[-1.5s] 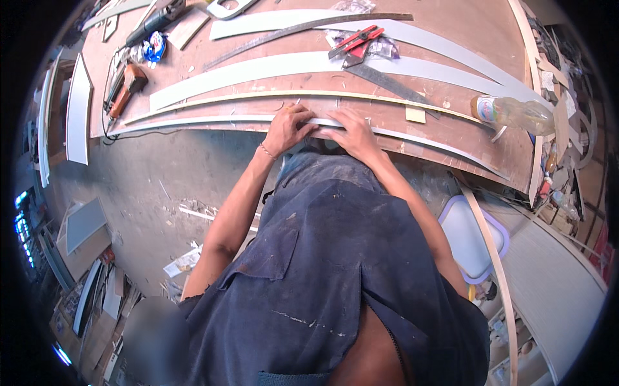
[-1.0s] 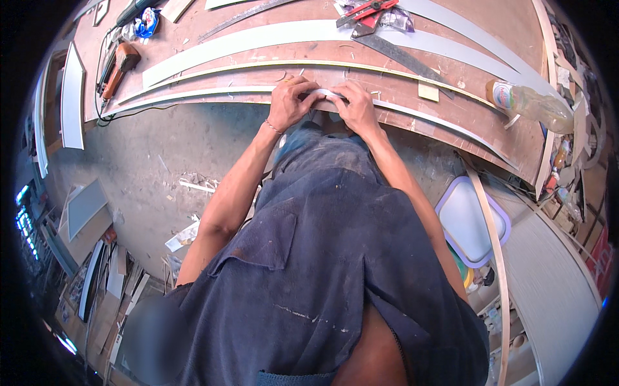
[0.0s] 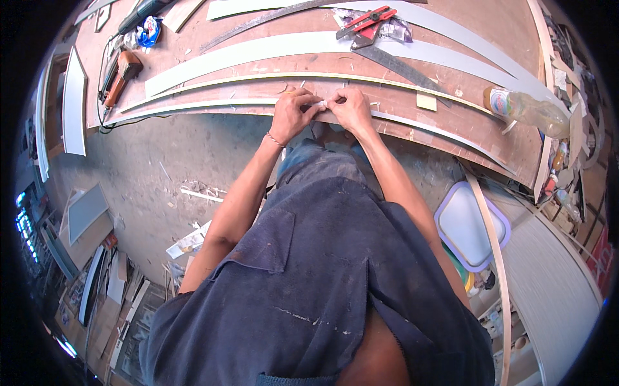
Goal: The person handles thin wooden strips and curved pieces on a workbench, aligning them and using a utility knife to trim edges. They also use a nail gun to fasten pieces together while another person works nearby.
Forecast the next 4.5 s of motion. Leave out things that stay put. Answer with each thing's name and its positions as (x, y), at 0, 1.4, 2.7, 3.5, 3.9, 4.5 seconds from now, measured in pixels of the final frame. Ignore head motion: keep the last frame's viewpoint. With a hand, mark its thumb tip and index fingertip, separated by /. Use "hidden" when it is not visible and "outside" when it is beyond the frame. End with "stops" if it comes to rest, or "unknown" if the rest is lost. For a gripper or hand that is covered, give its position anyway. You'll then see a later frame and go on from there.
long wooden strip with white laminate face: (323, 104) (331, 114) (349, 97) (343, 94) (388, 107) (358, 106)
left hand: (321, 108)/(319, 100) (321, 112)/(322, 104) (317, 98)/(320, 82) (310, 94)/(315, 79) (464, 118)/(466, 110) (464, 136)/(462, 134)
right hand: (326, 102)/(330, 103) (335, 114)/(335, 108) (446, 132)/(449, 122) (438, 128)/(440, 122) (433, 128)/(435, 122) (423, 131)/(428, 121)

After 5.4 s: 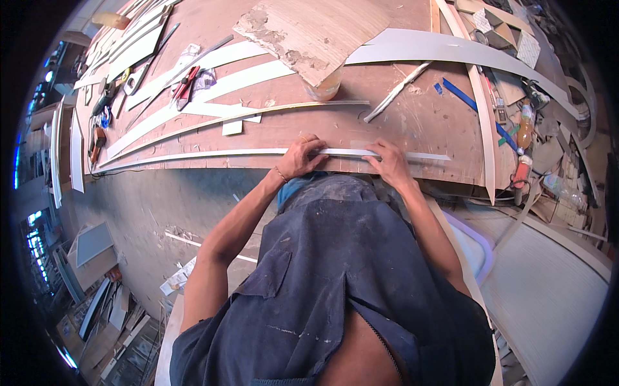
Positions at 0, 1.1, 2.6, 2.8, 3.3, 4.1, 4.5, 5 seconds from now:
long wooden strip with white laminate face: (237, 152) (241, 153) (227, 143) (217, 129) (217, 129) (217, 129) (217, 129) (169, 137)
small rectangular wooden block: (118, 104) (118, 104) (118, 104) (118, 104) (118, 104) (118, 104) (137, 90) (112, 117)
left hand: (324, 156)/(325, 147) (318, 159)/(317, 150) (257, 180)/(236, 167) (244, 207)/(221, 201) (262, 253)/(261, 250) (232, 233)/(235, 233) (175, 218)/(177, 218) (102, 167)/(101, 168)
right hand: (365, 158)/(366, 149) (366, 161)/(367, 154) (366, 160)/(360, 135) (322, 153)/(310, 133) (208, 170)/(198, 164) (130, 134)/(123, 127) (146, 89)/(133, 82) (121, 125)/(116, 102)

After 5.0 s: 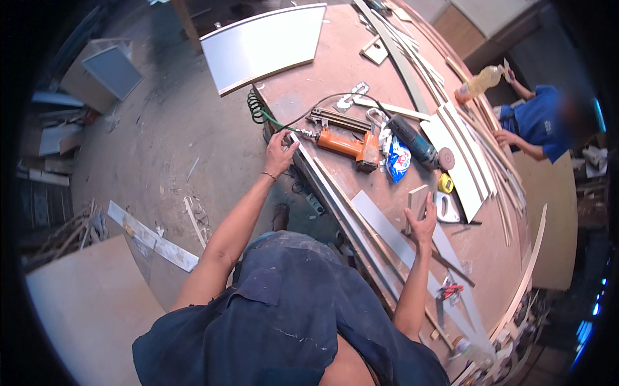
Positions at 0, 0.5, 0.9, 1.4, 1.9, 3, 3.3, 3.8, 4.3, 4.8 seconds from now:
long wooden strip with white laminate face: (358, 224) (369, 266) (365, 254) (306, 158) (416, 271) stops
small rectangular wooden block: (418, 201) (335, 214) (314, 183) (296, 150) (323, 199) (422, 343) (431, 359) (436, 379) (463, 368) (457, 368)
left hand: (297, 143)/(289, 133) (296, 140)/(292, 138) (297, 143)/(294, 141) (292, 138)/(291, 141) (293, 138)/(271, 124) (286, 330)/(270, 320) (281, 370)/(275, 367) (313, 369)/(307, 365) (321, 373)/(311, 367) (307, 374)/(297, 373)
right hand: (403, 213)/(428, 193) (326, 235)/(336, 210) (307, 205)/(315, 180) (285, 170)/(292, 144) (321, 215)/(327, 194) (420, 346)/(424, 332) (427, 362)/(433, 351) (434, 380)/(439, 371) (457, 365)/(468, 360) (371, 374)/(370, 366)

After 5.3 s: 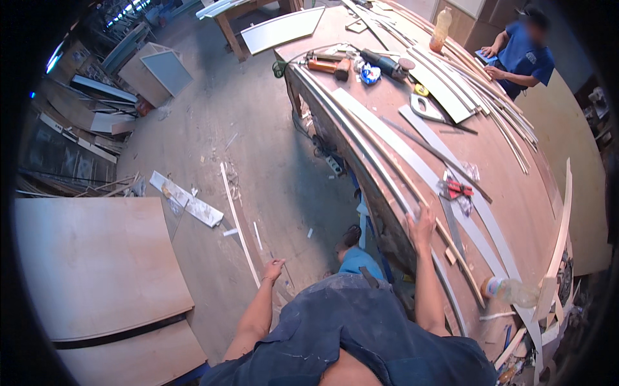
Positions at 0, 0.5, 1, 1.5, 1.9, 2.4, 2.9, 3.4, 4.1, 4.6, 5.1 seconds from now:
long wooden strip with white laminate face: (392, 188) (370, 206) (372, 178) (411, 119) (417, 125) (435, 126) (432, 109) stops
long bare wooden strip: (404, 177) (404, 177) (404, 177) (404, 177) (404, 177) (404, 177) (382, 215) (362, 232) (354, 210) (363, 210) (363, 210)
thin dark brown laminate strip: (440, 159) (440, 159) (440, 159) (440, 159) (440, 159) (440, 159) (440, 159) (440, 159) (435, 161) (453, 131) (469, 141)
thin white laminate strip with dark back: hidden hidden hidden hidden hidden hidden hidden hidden (434, 162) (452, 128) (467, 139)
left hand: (285, 259)/(281, 261) (349, 157)/(355, 132) (352, 98)/(356, 92) (359, 72)/(362, 69) (354, 78)/(368, 66) (364, 86)/(370, 70) (364, 144)/(387, 134) (366, 170)/(388, 160) (378, 171)/(383, 153) (449, 131)/(451, 130) (465, 143)/(465, 144)
right hand: (409, 215)/(420, 204) (409, 239)/(415, 238) (457, 190)/(470, 199) (445, 120)/(455, 115) (434, 136)/(447, 128) (408, 230)/(431, 239) (428, 231)/(432, 227) (424, 264)/(430, 258) (435, 162)/(435, 157) (449, 138)/(455, 142) (468, 146)/(467, 151)

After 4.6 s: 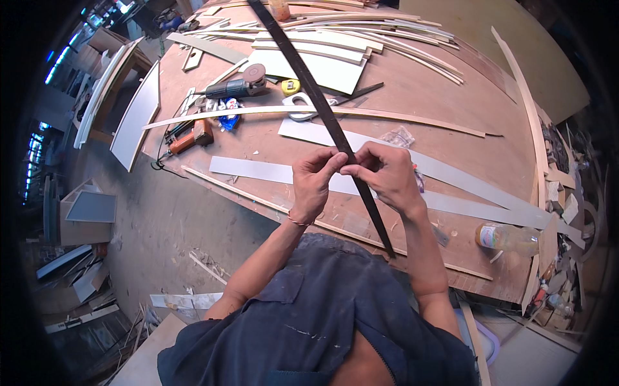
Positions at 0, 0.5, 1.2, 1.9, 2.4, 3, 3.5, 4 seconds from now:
long bare wooden strip: (324, 226) (324, 226) (324, 226) (324, 226) (324, 226) (324, 226) (324, 226) (319, 212)
thin dark brown laminate strip: (346, 154) (376, 146) (535, 165) (362, 172) (356, 170) stops
thin white laminate strip with dark back: (342, 150) (372, 143) (218, 129) (191, 235) (185, 199) (209, 161) (229, 186) (235, 187)
left hand: (341, 159)/(344, 151) (372, 152)/(372, 150) (177, 151)/(187, 144) (117, 241)/(121, 222) (130, 217)/(138, 201) (162, 141)/(171, 135) (189, 171)/(192, 161) (192, 172)/(194, 166)
right hand: (346, 168)/(357, 165) (377, 155)/(379, 161) (537, 167)/(530, 151) (365, 177)/(360, 161) (363, 138)/(356, 126) (232, 171)/(234, 162) (247, 196)/(251, 191) (255, 198)/(260, 193)

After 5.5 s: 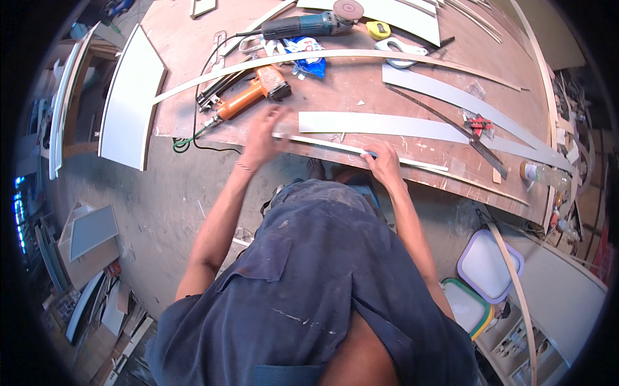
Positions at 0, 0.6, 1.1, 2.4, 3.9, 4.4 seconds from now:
long bare wooden strip: (372, 155) (374, 157) (379, 163) (376, 154) (374, 146) (377, 141)
thin white laminate strip with dark back: (353, 150) (368, 153) (368, 154) (393, 159) (352, 176) hidden
left hand: (287, 131)/(290, 110) (353, 153)/(354, 148) (353, 154)/(360, 133) (429, 171)/(428, 164) (232, 232)/(212, 261) unknown
right hand: (364, 155)/(365, 150) (408, 169)/(410, 160) (418, 169)/(420, 163) (395, 174)/(395, 160) (436, 171)/(437, 166) (436, 173)/(439, 159)

